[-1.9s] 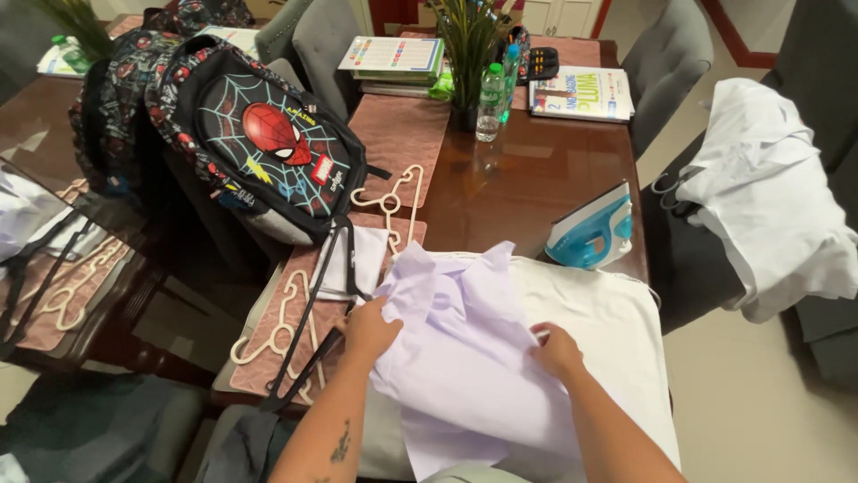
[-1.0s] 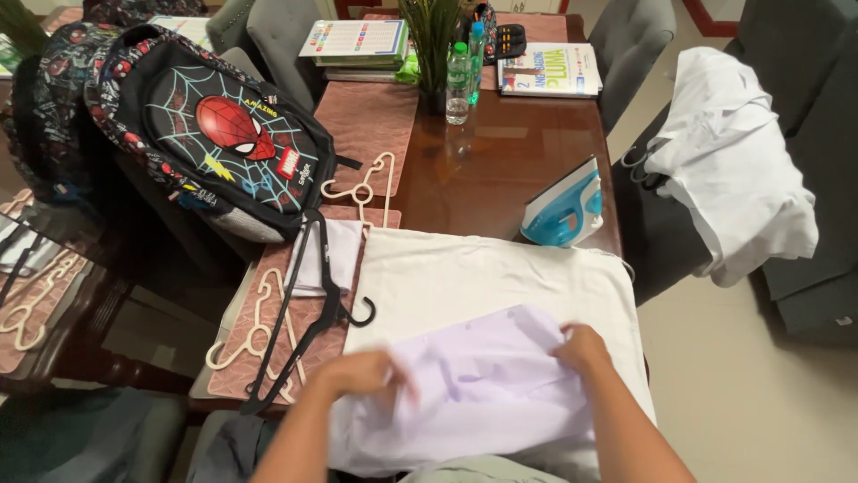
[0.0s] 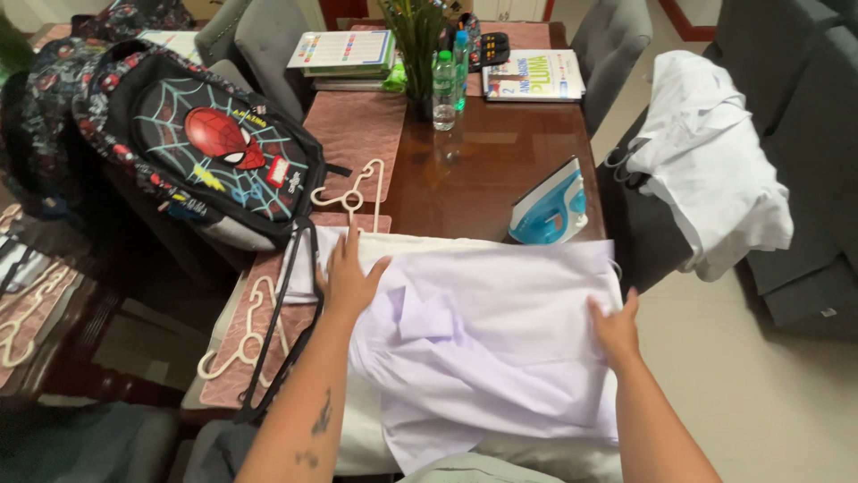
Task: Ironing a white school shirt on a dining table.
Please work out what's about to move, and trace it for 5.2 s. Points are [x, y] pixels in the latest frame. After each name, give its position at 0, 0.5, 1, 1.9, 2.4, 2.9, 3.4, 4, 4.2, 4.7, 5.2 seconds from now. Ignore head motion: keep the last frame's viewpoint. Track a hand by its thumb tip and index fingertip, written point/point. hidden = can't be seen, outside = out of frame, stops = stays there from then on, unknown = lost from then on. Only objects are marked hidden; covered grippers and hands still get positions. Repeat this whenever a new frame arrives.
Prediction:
white school shirt with a lavender tint: [485, 346] [486, 351] [477, 364] [477, 366] [483, 343] [483, 353] [482, 350] [479, 342] [481, 340] [473, 349] [475, 363]
blue and white iron: [551, 208] [551, 208] [551, 208] [551, 208] [551, 208] [551, 208] [551, 208] [548, 199] [553, 162] [579, 318] [458, 315]
left hand: [390, 265]/[351, 224] [395, 357]/[372, 350] [410, 348]/[393, 309] [373, 319]/[346, 299] [375, 265]/[369, 252] [399, 336]/[387, 301] [381, 340]/[374, 317] [388, 340]/[376, 322] [385, 342]/[387, 328] [384, 349]/[378, 315] [387, 350]/[376, 320]
right hand: [599, 295]/[628, 283] [590, 363]/[598, 366] [564, 376]/[582, 384] [566, 319]/[567, 291] [574, 315]/[595, 267] [588, 386]/[589, 369] [611, 363]/[620, 358] [558, 223]/[569, 212] [565, 189]/[577, 174] [573, 281]/[569, 298] [445, 288]/[460, 312]

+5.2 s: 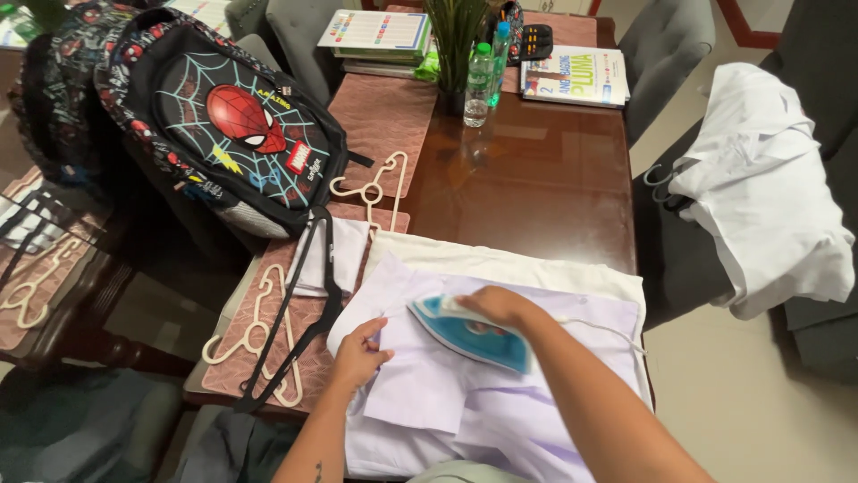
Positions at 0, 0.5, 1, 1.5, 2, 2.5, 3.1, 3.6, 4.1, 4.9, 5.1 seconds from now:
white school shirt with a lavender tint: [483, 380] [474, 366] [475, 377] [469, 367] [466, 372] [471, 378] [473, 390] [478, 376] [477, 386] stops
blue and white iron: [472, 333] [536, 352] [486, 346] [497, 338] [450, 314] [454, 321] [460, 343] [560, 362] [526, 360] [572, 371] [556, 369]
left hand: [394, 355]/[386, 322] [389, 355]/[382, 321] [382, 290]/[371, 273] [378, 267]/[373, 262] [380, 279]/[367, 273] [385, 307]/[363, 304] [371, 302]/[366, 302] [381, 299]/[347, 277] [398, 350]/[384, 311] stops
right hand: [461, 300]/[473, 326] [525, 313]/[523, 337] [476, 307]/[478, 332] [490, 304]/[501, 336] [445, 277]/[453, 309] [449, 284]/[460, 316] [448, 305]/[464, 337] [545, 331]/[557, 360] [514, 334]/[527, 346] [557, 345]/[573, 368] [538, 342]/[555, 361]

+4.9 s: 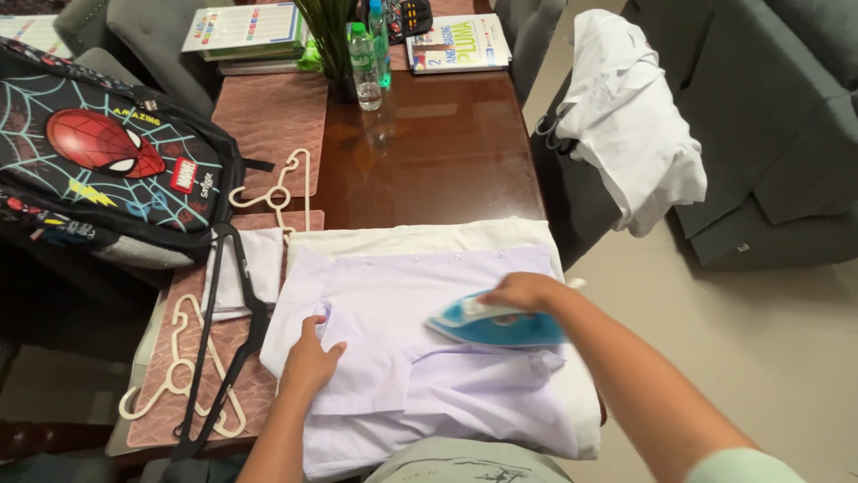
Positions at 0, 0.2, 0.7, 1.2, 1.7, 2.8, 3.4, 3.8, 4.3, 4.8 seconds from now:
blue and white iron: [499, 321] [484, 323] [532, 332] [464, 302] [470, 307] [502, 300] [510, 315] [554, 328] [547, 303] [551, 301]
left hand: [343, 345]/[319, 317] [341, 348]/[318, 317] [346, 334]/[310, 313] [347, 338]/[315, 316] [347, 340]/[317, 318] [351, 339]/[324, 321] [351, 340]/[342, 331] stops
right hand: [482, 301]/[502, 318] [464, 303]/[484, 317] [519, 295]/[529, 319] [454, 260]/[454, 290] [463, 264]/[464, 290] [502, 255]/[500, 283] [510, 270]/[512, 299] [561, 281]/[558, 311] [558, 256]/[549, 278] [567, 257]/[555, 274]

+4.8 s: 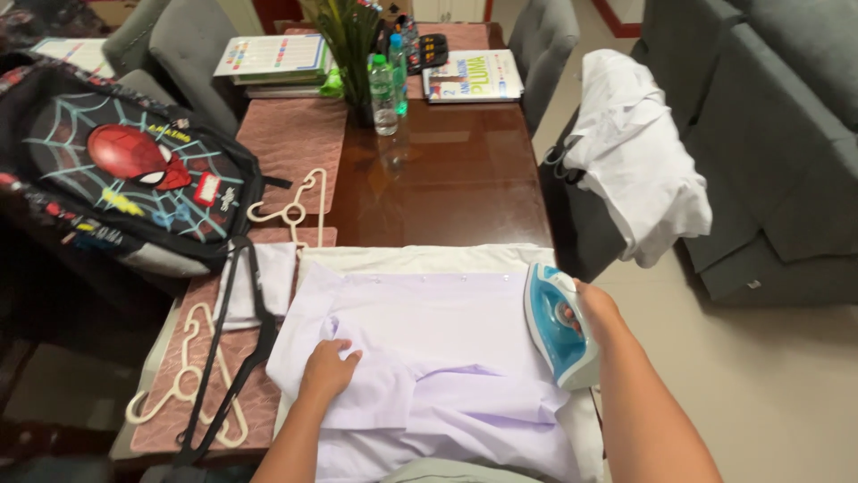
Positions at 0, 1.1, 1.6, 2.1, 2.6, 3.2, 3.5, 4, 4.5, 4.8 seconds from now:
blue and white iron: [559, 323] [456, 318] [488, 344] [415, 315] [412, 327] [386, 322] [377, 315] [422, 333] [413, 332] [522, 325]
left hand: [358, 352]/[348, 344] [349, 349]/[345, 342] [347, 356]/[343, 340] [344, 356]/[339, 343] [345, 353]/[340, 345] [344, 357]/[338, 348] [348, 359]/[341, 349] [347, 371]/[336, 355] stops
right hand: [576, 281]/[563, 297] [460, 273]/[461, 301] [485, 305]/[496, 334] [416, 270]/[420, 301] [410, 289]/[430, 319] [387, 283]/[395, 312] [377, 275]/[385, 305] [411, 305]/[434, 329] [403, 302]/[427, 325] [513, 297]/[526, 316]

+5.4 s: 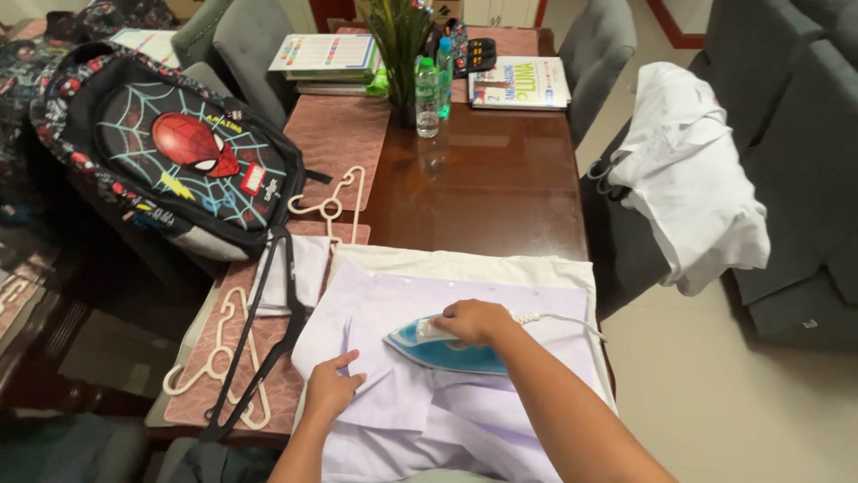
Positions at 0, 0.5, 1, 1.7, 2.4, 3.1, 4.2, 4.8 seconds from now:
white school shirt with a lavender tint: [449, 382] [447, 377] [448, 376] [447, 366] [437, 338] [454, 365] [346, 271] [359, 296]
blue and white iron: [449, 345] [565, 356] [553, 343] [534, 245] [518, 226] [517, 233] stops
left hand: [365, 378]/[357, 353] [365, 375]/[355, 352] [367, 373]/[356, 352] [369, 354]/[363, 342] [361, 378]/[361, 361] [327, 324]/[312, 322] [222, 170]/[212, 160] [365, 386]/[353, 361]
right hand: [436, 321]/[450, 328] [552, 323]/[561, 330] [559, 299]/[558, 326] [559, 265]/[559, 243] [521, 251]/[527, 232] [403, 386]/[393, 371] [450, 142]/[436, 140] [513, 296]/[495, 290]

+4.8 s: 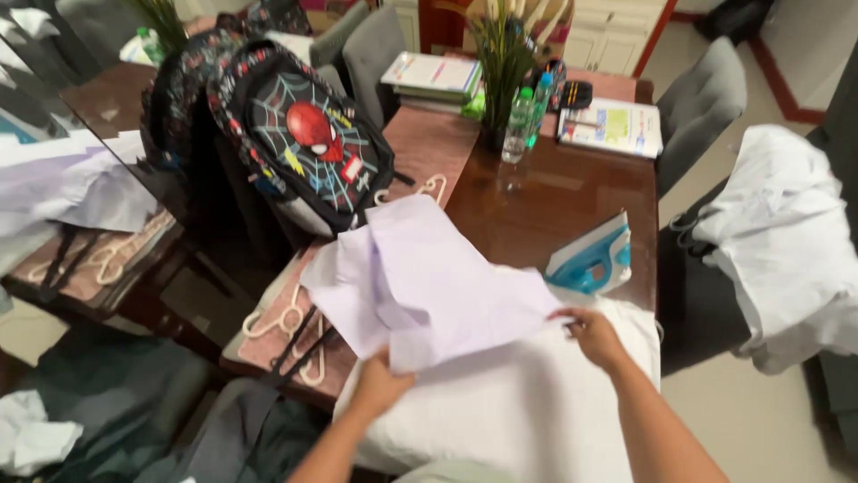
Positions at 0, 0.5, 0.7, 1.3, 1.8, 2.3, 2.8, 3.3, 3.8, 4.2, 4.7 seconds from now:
white school shirt with a lavender tint: [422, 288] [432, 311] [434, 313] [435, 318] [423, 315] stops
blue and white iron: [593, 260] [593, 260] [593, 260] [591, 265] [577, 348] [506, 357] [521, 359] [520, 352] [499, 352] [488, 354] [485, 357]
left hand: [412, 372]/[405, 346] [412, 384]/[398, 386] [417, 397]/[397, 382] [394, 356]/[398, 376] [415, 353]/[408, 356] [409, 349]/[402, 349] [423, 372]/[407, 351] [401, 374]/[398, 350] stops
right hand: [569, 325]/[552, 315] [551, 373]/[553, 363] [556, 380]/[558, 369] [591, 288]/[606, 276] [586, 316]/[581, 320] [502, 353]/[511, 346] [514, 352]/[540, 369] [514, 349]/[543, 362] [497, 348]/[528, 359] [486, 351]/[515, 357] [481, 352]/[513, 362]

